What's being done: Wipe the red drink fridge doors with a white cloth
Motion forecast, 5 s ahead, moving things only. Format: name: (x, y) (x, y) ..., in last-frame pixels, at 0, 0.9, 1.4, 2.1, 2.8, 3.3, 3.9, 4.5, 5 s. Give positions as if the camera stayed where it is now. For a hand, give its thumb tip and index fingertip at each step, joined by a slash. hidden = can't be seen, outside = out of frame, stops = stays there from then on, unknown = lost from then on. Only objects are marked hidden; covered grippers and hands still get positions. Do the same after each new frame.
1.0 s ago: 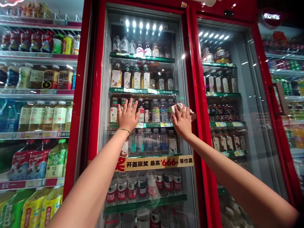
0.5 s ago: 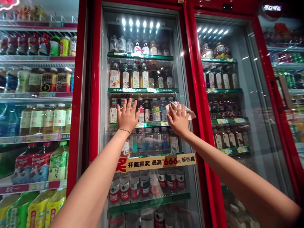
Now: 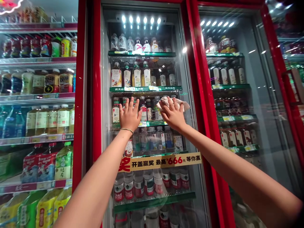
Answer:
white cloth: (172, 104) (164, 100) (181, 101) (185, 108) (184, 118) (175, 121) (161, 106) (143, 98) (122, 97)
left hand: (141, 111)/(138, 100) (141, 111)/(138, 100) (141, 112)/(139, 101) (141, 113)/(139, 102) (143, 122)/(139, 111) (146, 130)/(141, 118) (125, 126)/(124, 115) (114, 131)/(113, 120) (111, 133)/(112, 124)
right hand: (163, 111)/(163, 101) (154, 107)/(153, 99) (168, 105)/(169, 95) (174, 117)/(173, 108) (173, 126)/(173, 116) (169, 128)/(168, 119) (150, 118)/(148, 112) (133, 112)/(130, 106) (117, 108)/(113, 101)

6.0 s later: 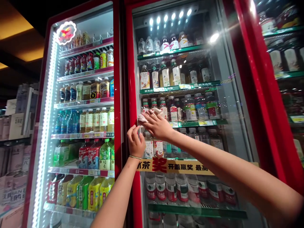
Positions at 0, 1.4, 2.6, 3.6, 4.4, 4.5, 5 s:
white cloth: (149, 117) (201, 108) (205, 97) (236, 109) (241, 115) (240, 115) (217, 124)
left hand: (140, 134)/(140, 126) (168, 136)/(165, 123) (170, 137)/(163, 122) (171, 138)/(163, 122) (171, 137)/(163, 121) (171, 138)/(163, 121) (173, 138)/(166, 123)
right hand: (147, 126)/(142, 119) (191, 117)/(188, 110) (194, 108)/(191, 98) (221, 117)/(220, 106) (228, 124)/(226, 113) (225, 124)/(225, 112) (208, 136)/(203, 125)

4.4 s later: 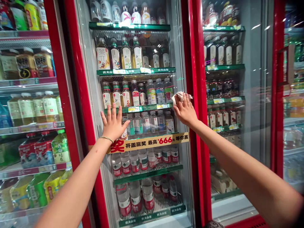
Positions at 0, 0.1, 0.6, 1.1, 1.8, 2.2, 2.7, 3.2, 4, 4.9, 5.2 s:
white cloth: (181, 98) (180, 98) (165, 106) (157, 113) (163, 118) (181, 120) (153, 123) (157, 124) (99, 83) (116, 72) (129, 121)
left hand: (128, 121)/(120, 106) (129, 121)/(120, 106) (129, 121)/(123, 107) (141, 128)/(137, 113) (144, 132)/(142, 118) (135, 134)/(132, 121) (132, 134)/(132, 122) (126, 137)/(125, 124) (85, 137)/(79, 123) (103, 121)/(102, 109) (107, 122)/(106, 110)
right hand: (172, 106)/(173, 97) (170, 106)/(172, 96) (158, 116)/(157, 108) (149, 123)/(147, 113) (155, 126)/(156, 117) (172, 129)/(172, 119) (144, 134)/(144, 126) (148, 133)/(148, 127) (91, 97)/(87, 87) (108, 85)/(104, 76) (127, 131)/(118, 123)

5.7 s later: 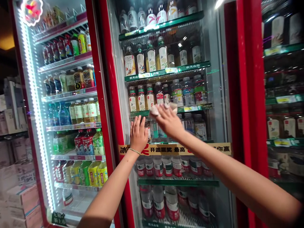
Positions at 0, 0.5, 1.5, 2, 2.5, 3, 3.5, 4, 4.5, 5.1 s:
white cloth: (163, 110) (169, 127) (164, 125) (163, 126) (160, 106) (142, 153) (139, 165) (134, 162) (139, 159) (139, 185)
left hand: (145, 128)/(145, 117) (147, 130)/(145, 119) (147, 130)/(145, 119) (147, 130)/(145, 119) (143, 134)/(142, 124) (129, 157)/(128, 149) (126, 164)/(124, 157) (127, 174)/(125, 165) (132, 178)/(130, 169) (130, 190)/(128, 179)
right hand: (160, 120)/(152, 110) (168, 135)/(161, 125) (166, 131)/(160, 126) (166, 131)/(155, 126) (160, 116)/(151, 109) (143, 158)/(137, 155) (137, 168)/(132, 165) (135, 170)/(130, 166) (141, 171)/(136, 167) (140, 189)/(134, 187)

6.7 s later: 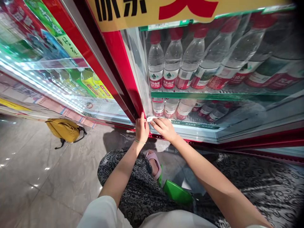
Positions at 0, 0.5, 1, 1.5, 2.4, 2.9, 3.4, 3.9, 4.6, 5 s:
white cloth: (152, 119) (153, 123) (156, 131) (155, 130) (163, 121) (166, 117) (172, 94) (188, 57) outside outside
left hand: (146, 121)/(142, 112) (146, 123)/(144, 114) (147, 123)/(144, 115) (147, 123)/(144, 115) (152, 120)/(150, 111) (153, 115)/(153, 105) (152, 113)/(150, 102) (152, 107)/(150, 95) (142, 79)/(132, 52) (137, 79)/(123, 49)
right hand: (155, 126)/(150, 124) (156, 129)/(151, 128) (156, 133)/(152, 132) (157, 134)/(153, 132) (166, 126)/(160, 122) (170, 120)/(162, 115) (175, 103)/(169, 91) (181, 78)/(168, 58) (188, 46)/outside (165, 44)/outside

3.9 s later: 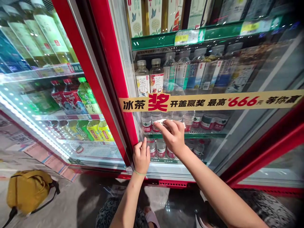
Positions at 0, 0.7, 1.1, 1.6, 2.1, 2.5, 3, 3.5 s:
white cloth: (163, 123) (161, 109) (148, 109) (148, 119) (190, 109) (204, 105) (198, 114) (219, 112)
left hand: (147, 147)/(145, 139) (141, 130)/(138, 120) (138, 131)/(133, 119) (139, 131)/(131, 120) (159, 120)/(155, 108) (165, 120)/(164, 106) (174, 123)/(178, 109) (183, 123)/(191, 110)
right hand: (162, 130)/(154, 124) (162, 120)/(154, 110) (152, 119)/(143, 110) (150, 124)/(139, 117) (185, 118)/(181, 108) (196, 115)/(196, 106) (199, 118)/(199, 109) (210, 120)/(214, 110)

